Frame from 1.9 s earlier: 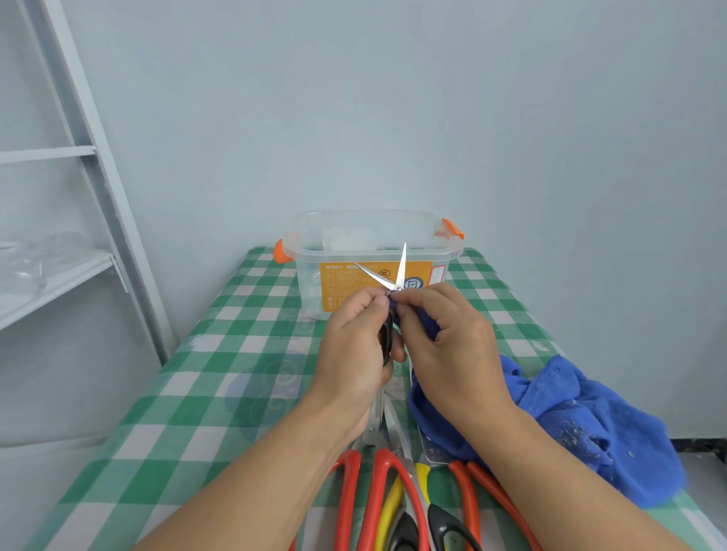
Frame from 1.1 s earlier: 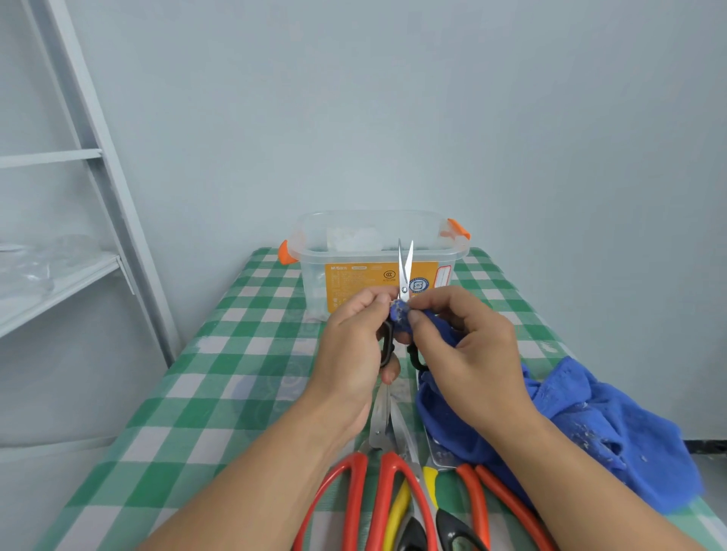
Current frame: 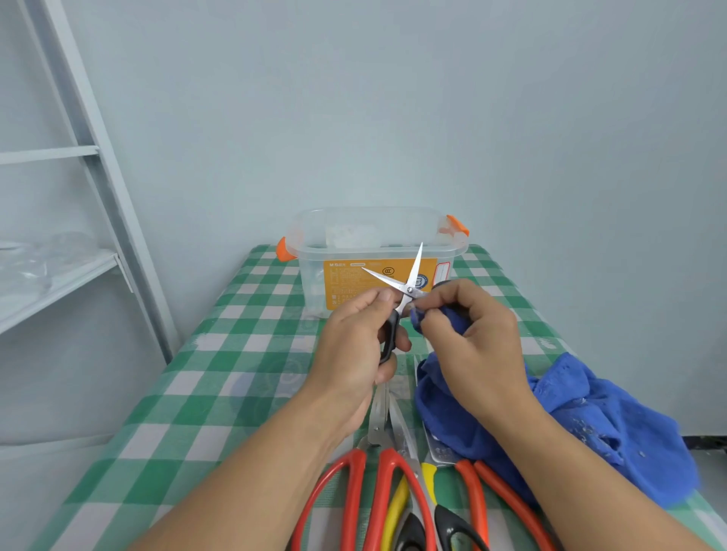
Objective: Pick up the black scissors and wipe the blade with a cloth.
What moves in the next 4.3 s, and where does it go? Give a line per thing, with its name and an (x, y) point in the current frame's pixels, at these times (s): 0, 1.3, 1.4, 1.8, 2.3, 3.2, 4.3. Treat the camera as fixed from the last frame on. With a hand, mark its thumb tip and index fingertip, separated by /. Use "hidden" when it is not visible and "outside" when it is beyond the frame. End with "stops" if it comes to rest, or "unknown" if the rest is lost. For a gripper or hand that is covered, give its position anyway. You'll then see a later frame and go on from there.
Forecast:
small black-handled scissors: (409, 293) (402, 287) (403, 288) (400, 291) (406, 309) (408, 302) (415, 305)
blue cloth: (557, 416) (561, 417) (561, 416) (568, 417) (573, 415) (571, 414) (564, 410)
left hand: (389, 296)/(411, 308) (380, 292)/(402, 301) (382, 292)/(403, 302) (378, 293)/(393, 301) (397, 316)/(404, 325) (413, 308)/(425, 308) (414, 313)/(429, 317)
right hand: (427, 315)/(419, 311) (409, 315)/(392, 302) (411, 317)/(392, 305) (451, 299)/(447, 298) (425, 304)/(433, 281) (418, 289)/(430, 292) (452, 271)/(450, 294)

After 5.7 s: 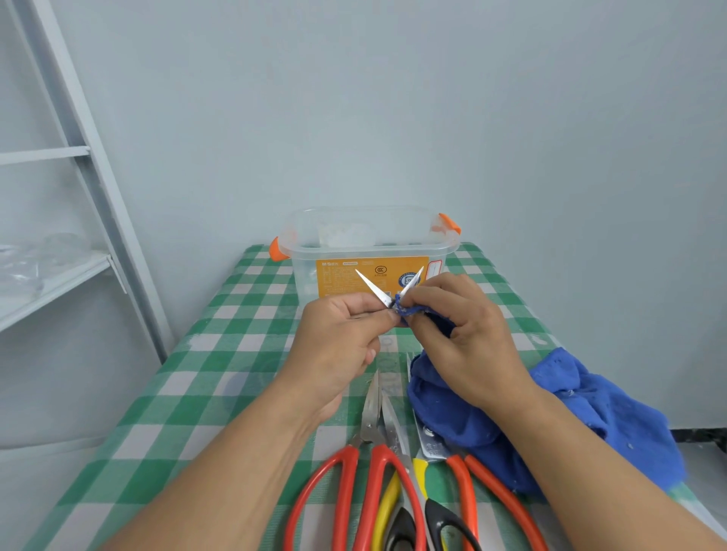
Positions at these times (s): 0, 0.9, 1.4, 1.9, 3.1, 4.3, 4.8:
small black-handled scissors: (394, 306) (395, 306) (412, 318) (397, 310) (400, 317) (395, 287) (372, 292)
blue cloth: (553, 407) (554, 403) (555, 403) (553, 395) (554, 397) (550, 399) (534, 403)
left hand: (395, 317)/(400, 322) (398, 320)/(409, 324) (412, 327)/(422, 333) (397, 318)/(405, 322) (403, 327)/(404, 331) (388, 292)/(398, 293) (368, 290)/(374, 305)
right hand: (416, 308)/(400, 306) (404, 301)/(410, 309) (436, 271)/(436, 308) (444, 270)/(441, 279) (476, 265)/(454, 297) (431, 275)/(430, 315) (448, 267)/(440, 271)

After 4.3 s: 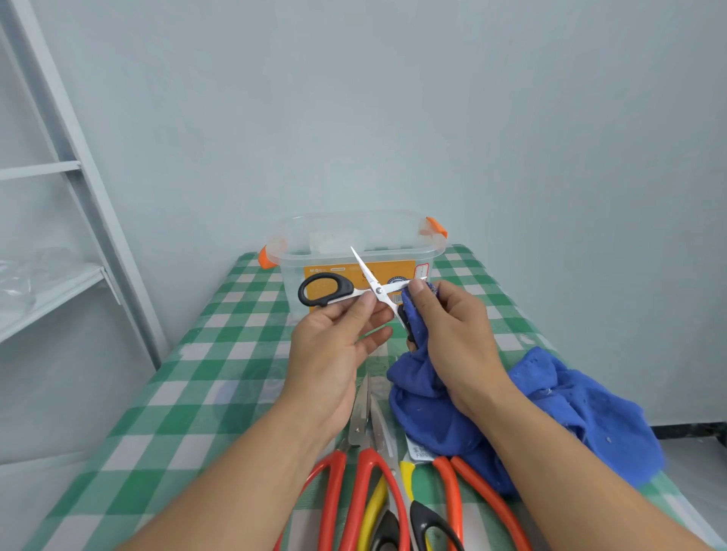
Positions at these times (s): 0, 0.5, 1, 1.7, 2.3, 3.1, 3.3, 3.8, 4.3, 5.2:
small black-handled scissors: (378, 292) (357, 297) (368, 302) (375, 310) (380, 311) (381, 311) (382, 311) (373, 305) (381, 317) (374, 311)
blue cloth: (532, 398) (516, 402) (533, 403) (534, 402) (532, 402) (526, 400) stops
left hand: (371, 297)/(381, 297) (353, 296)/(358, 310) (363, 304)/(373, 308) (364, 312)/(370, 319) (367, 310)/(371, 319) (367, 310)/(374, 320) (367, 310)/(373, 318) (365, 311)/(373, 319) (371, 315)/(377, 327) (364, 311)/(370, 321)
right hand: (413, 278)/(414, 319) (430, 270)/(422, 275) (380, 305)/(395, 309) (381, 292)/(397, 321) (414, 273)/(414, 294) (394, 294)/(406, 308) (404, 282)/(417, 303) (373, 305)/(398, 313) (393, 288)/(402, 280) (383, 305)/(408, 302)

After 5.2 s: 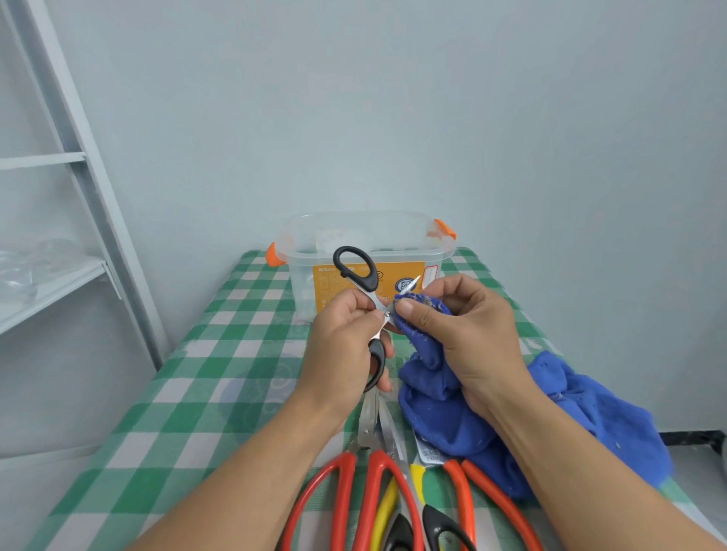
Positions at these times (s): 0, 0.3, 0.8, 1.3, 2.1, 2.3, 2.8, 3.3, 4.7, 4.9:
small black-handled scissors: (386, 312) (392, 314) (398, 319) (384, 311) (383, 309) (387, 307) (384, 315) (361, 293) (384, 294) (392, 301)
left hand: (376, 312)/(383, 322) (394, 319)/(398, 332) (399, 319)/(408, 335) (381, 311)/(387, 319) (388, 333)/(405, 318) (393, 329)/(407, 322) (384, 324)/(390, 326) (361, 309)/(369, 284) (352, 279)/(380, 280) (364, 283)/(390, 283)
right hand: (397, 306)/(421, 304) (400, 311)/(420, 281) (437, 275)/(431, 290) (437, 274)/(435, 279) (385, 315)/(403, 324) (390, 306)/(399, 323) (458, 270)/(456, 299) (443, 289)/(439, 299) (428, 289)/(436, 282) (406, 301)/(410, 296)

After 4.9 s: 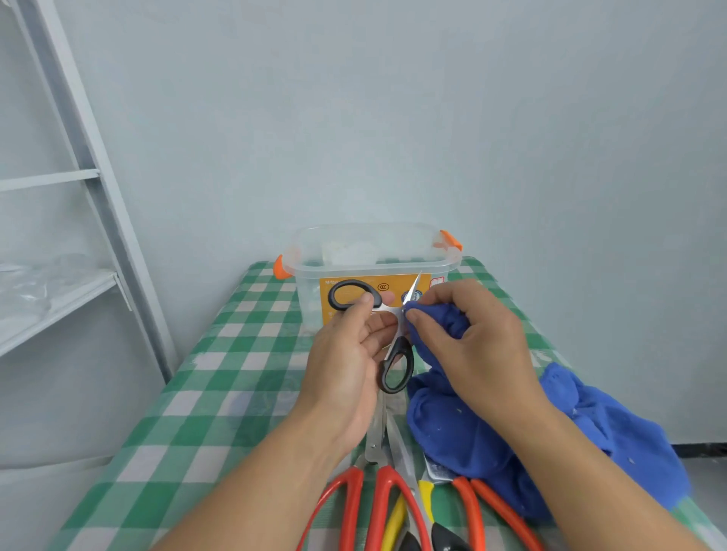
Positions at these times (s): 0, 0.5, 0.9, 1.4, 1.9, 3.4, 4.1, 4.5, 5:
small black-handled scissors: (399, 315) (399, 314) (396, 315) (402, 317) (396, 314) (407, 330) (377, 332) (382, 340) (380, 342)
left hand: (371, 296)/(396, 296) (370, 294)/(392, 297) (364, 293)/(386, 298) (368, 295)/(390, 302) (364, 294)/(385, 300) (379, 300)/(404, 315) (358, 290)/(382, 312) (374, 297)/(387, 330) (381, 301)/(388, 335)
right hand: (412, 314)/(416, 310) (412, 323)/(398, 315) (410, 332)/(393, 334) (421, 339)/(404, 343) (411, 311)/(404, 314) (429, 300)/(428, 292) (435, 298)/(432, 286) (405, 322)/(394, 318) (408, 334)/(390, 331)

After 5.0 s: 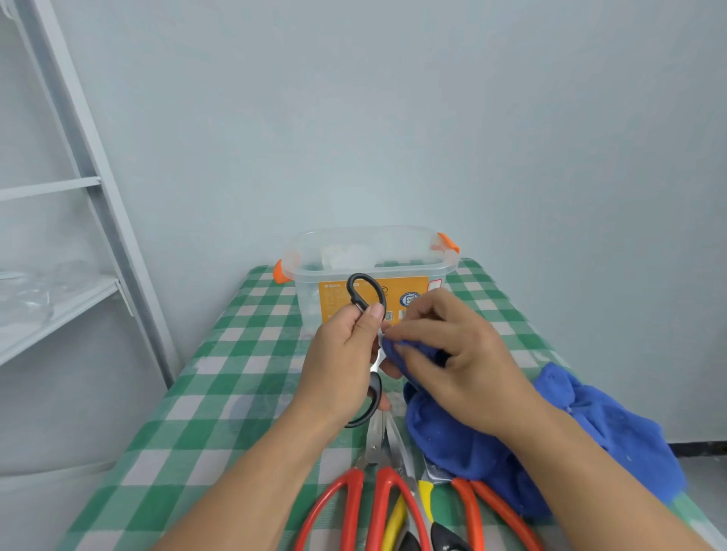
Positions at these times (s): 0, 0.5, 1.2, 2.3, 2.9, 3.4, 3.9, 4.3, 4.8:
small black-handled scissors: (378, 344) (374, 332) (378, 296) (410, 300) (405, 293) (388, 282) (388, 275) (371, 297) (369, 306)
left hand: (378, 304)/(386, 338) (354, 296)/(362, 304) (357, 300)/(343, 309) (394, 311)/(412, 298) (369, 301)/(388, 298) (347, 289)/(362, 287) (370, 296)/(369, 279) (368, 304)/(384, 304) (362, 308)/(381, 305)
right hand: (405, 336)/(387, 333) (456, 308)/(449, 291) (416, 326)/(414, 313) (419, 312)/(420, 300) (414, 318)/(410, 308) (431, 300)/(426, 315) (422, 300)/(418, 315) (371, 351)/(377, 345) (437, 305)/(432, 299)

